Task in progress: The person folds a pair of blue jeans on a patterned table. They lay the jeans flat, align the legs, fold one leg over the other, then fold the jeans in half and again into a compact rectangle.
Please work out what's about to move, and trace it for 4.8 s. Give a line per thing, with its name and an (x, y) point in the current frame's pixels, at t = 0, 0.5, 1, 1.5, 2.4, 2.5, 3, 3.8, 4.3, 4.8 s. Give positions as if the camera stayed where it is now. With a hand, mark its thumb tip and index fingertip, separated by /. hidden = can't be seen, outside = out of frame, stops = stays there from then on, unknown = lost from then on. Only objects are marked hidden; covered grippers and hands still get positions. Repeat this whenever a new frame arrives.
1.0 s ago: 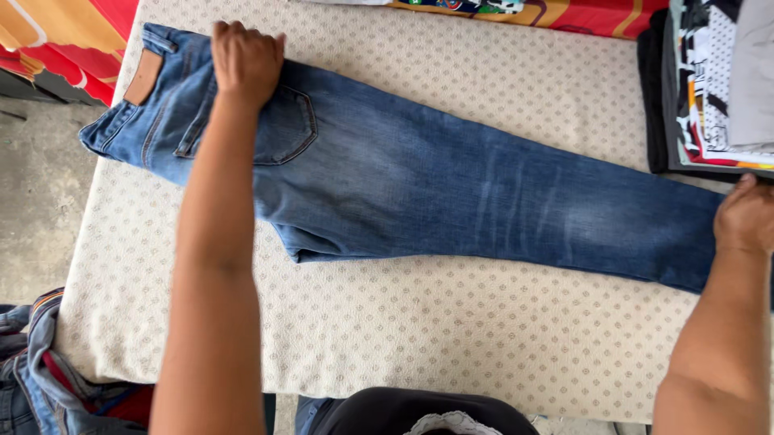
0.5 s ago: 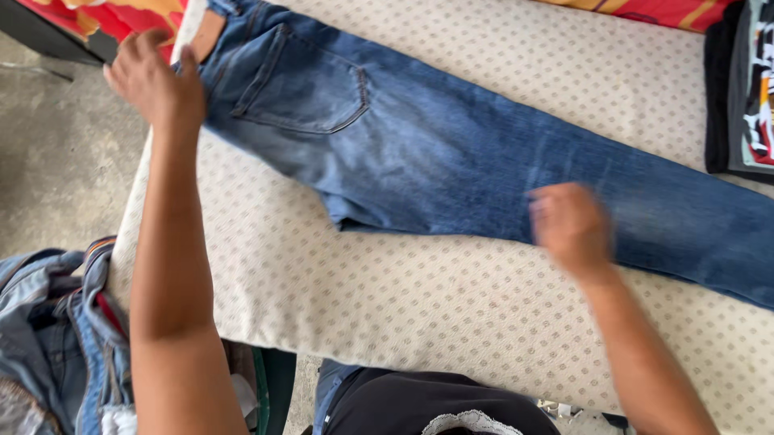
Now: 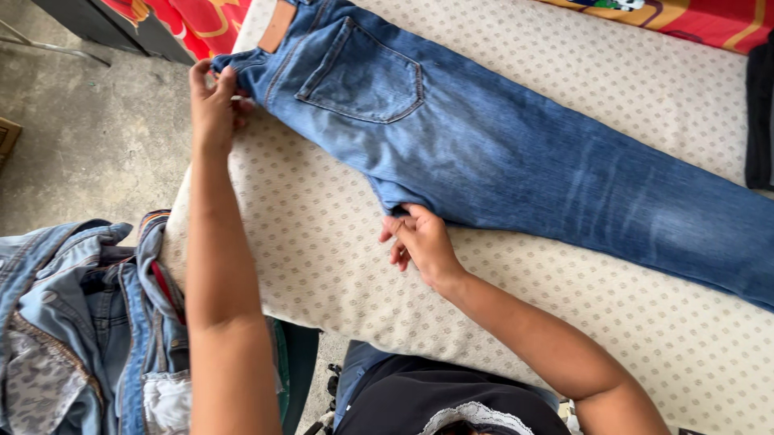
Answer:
blue jeans: (496, 155) (487, 151) (495, 143) (520, 129) (493, 156) (496, 158) (506, 164) (511, 153) (492, 139) (518, 141)
left hand: (226, 69)/(218, 65) (216, 38)/(222, 52) (305, 137)/(277, 131) (365, 161)/(320, 142) (396, 196)/(327, 156) (393, 200)/(330, 155) (394, 206)/(335, 151) outside/(299, 0) outside outside
right hand: (389, 218)/(390, 209) (388, 209)/(386, 228) (414, 166)/(416, 178) (378, 23)/(392, 30) (443, 30)/(461, 46) (451, 32)/(473, 50) (514, 89)/(520, 73) (553, 159)/(564, 126) (550, 157)/(558, 123) (547, 163)/(558, 125)

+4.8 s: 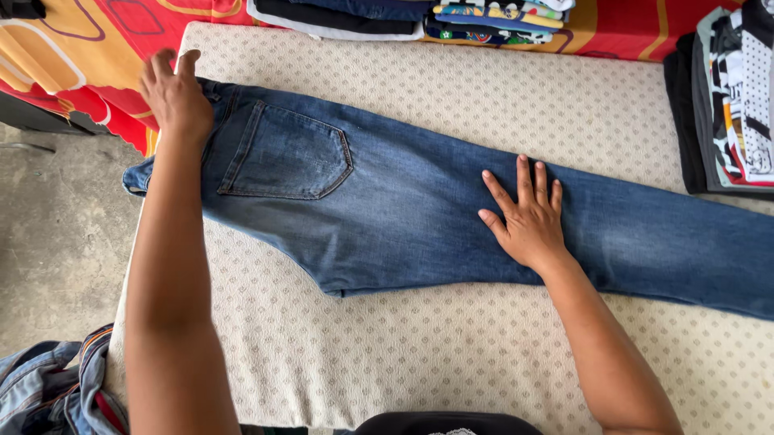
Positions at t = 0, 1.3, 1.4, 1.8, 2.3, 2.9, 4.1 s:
blue jeans: (417, 211) (417, 211) (417, 211) (485, 225) (521, 270) (402, 199) (339, 169)
left hand: (199, 84)/(196, 57) (508, 261)/(510, 244) (540, 270)/(545, 240) (560, 300)/(563, 245) (542, 243)/(540, 204) (394, 165)/(409, 151) (150, 110)/(140, 103)
right hand: (481, 213)/(484, 174) (654, 248)/(676, 224) (706, 263)/(734, 245) outside outside (460, 117)/(465, 93) (464, 238)/(443, 209)

